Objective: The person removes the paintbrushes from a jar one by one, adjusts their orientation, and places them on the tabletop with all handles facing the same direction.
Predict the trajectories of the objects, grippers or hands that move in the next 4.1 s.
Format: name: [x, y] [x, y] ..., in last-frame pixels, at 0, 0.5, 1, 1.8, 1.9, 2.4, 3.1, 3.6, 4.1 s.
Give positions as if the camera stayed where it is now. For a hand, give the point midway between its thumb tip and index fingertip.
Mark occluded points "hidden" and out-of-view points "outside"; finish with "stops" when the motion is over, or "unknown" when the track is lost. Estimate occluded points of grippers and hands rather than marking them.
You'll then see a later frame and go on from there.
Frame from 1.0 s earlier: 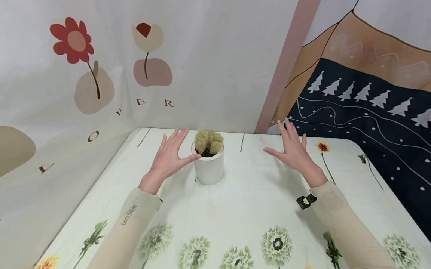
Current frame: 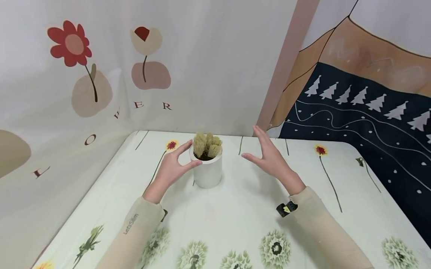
orange-handled paintbrush: hidden hidden hidden [213, 149] [213, 149] [213, 148] [217, 141] [223, 129] [237, 126]
right hand: [242, 140] [226, 144] [213, 150] [211, 148] [211, 146] [211, 143] [218, 126] [231, 106] [244, 99]

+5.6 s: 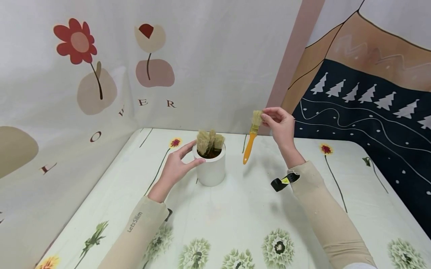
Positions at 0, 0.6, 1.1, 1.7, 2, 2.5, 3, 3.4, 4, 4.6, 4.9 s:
orange-handled paintbrush: [252, 137] [251, 145] [249, 152] [245, 159] [244, 164] [243, 167] [242, 169] stops
right hand: [257, 112] [255, 120] [252, 127] [246, 136] [244, 141] [242, 147] [242, 149] [244, 147] [243, 144] [236, 144] [233, 144]

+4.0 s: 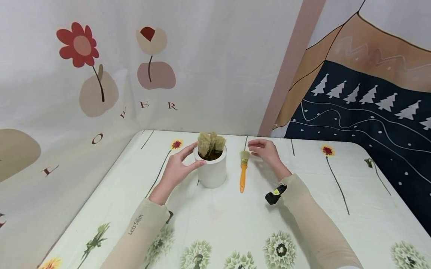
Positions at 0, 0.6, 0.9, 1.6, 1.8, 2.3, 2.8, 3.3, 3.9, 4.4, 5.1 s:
orange-handled paintbrush: hidden hidden hidden hidden hidden [219, 146] [219, 146] [218, 146] [223, 139] [234, 127] [254, 126]
right hand: [244, 145] [237, 145] [233, 145] [227, 144] [224, 142] [218, 141] [217, 143] [218, 138] [225, 125] [243, 109] [263, 104]

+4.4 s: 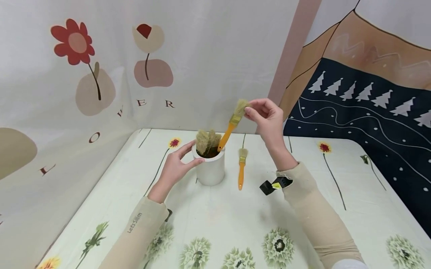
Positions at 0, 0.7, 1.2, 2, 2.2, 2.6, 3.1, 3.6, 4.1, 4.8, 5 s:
orange-handled paintbrush: [232, 125] [252, 124] [260, 134] [262, 148] [261, 152] [260, 158] [257, 164] [255, 165] [255, 167] [255, 172] [255, 172]
right hand: [241, 107] [261, 102] [266, 111] [265, 127] [264, 131] [261, 136] [256, 142] [254, 146] [252, 149] [254, 144] [253, 142]

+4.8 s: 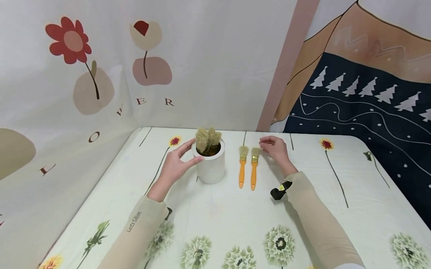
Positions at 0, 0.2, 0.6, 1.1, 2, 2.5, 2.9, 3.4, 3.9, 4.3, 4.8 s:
right hand: [255, 141] [254, 140] [250, 139] [243, 138] [227, 139] [219, 136] [216, 136] [213, 136] [213, 138] [214, 135] [217, 131]

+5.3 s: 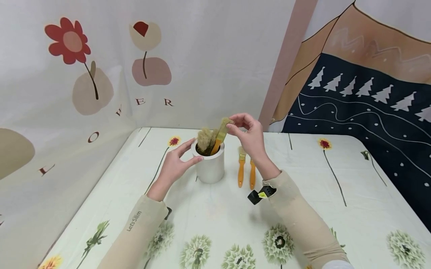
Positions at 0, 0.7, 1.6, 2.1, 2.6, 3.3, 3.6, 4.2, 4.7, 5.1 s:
orange-handled paintbrush: [220, 137] [225, 132] [235, 126] [241, 125] [245, 126] [249, 131] [252, 137] [259, 145] [262, 150] [266, 157]
right hand: [222, 123] [232, 113] [246, 106] [254, 104] [258, 104] [262, 110] [261, 114] [263, 121] [265, 125] [266, 131]

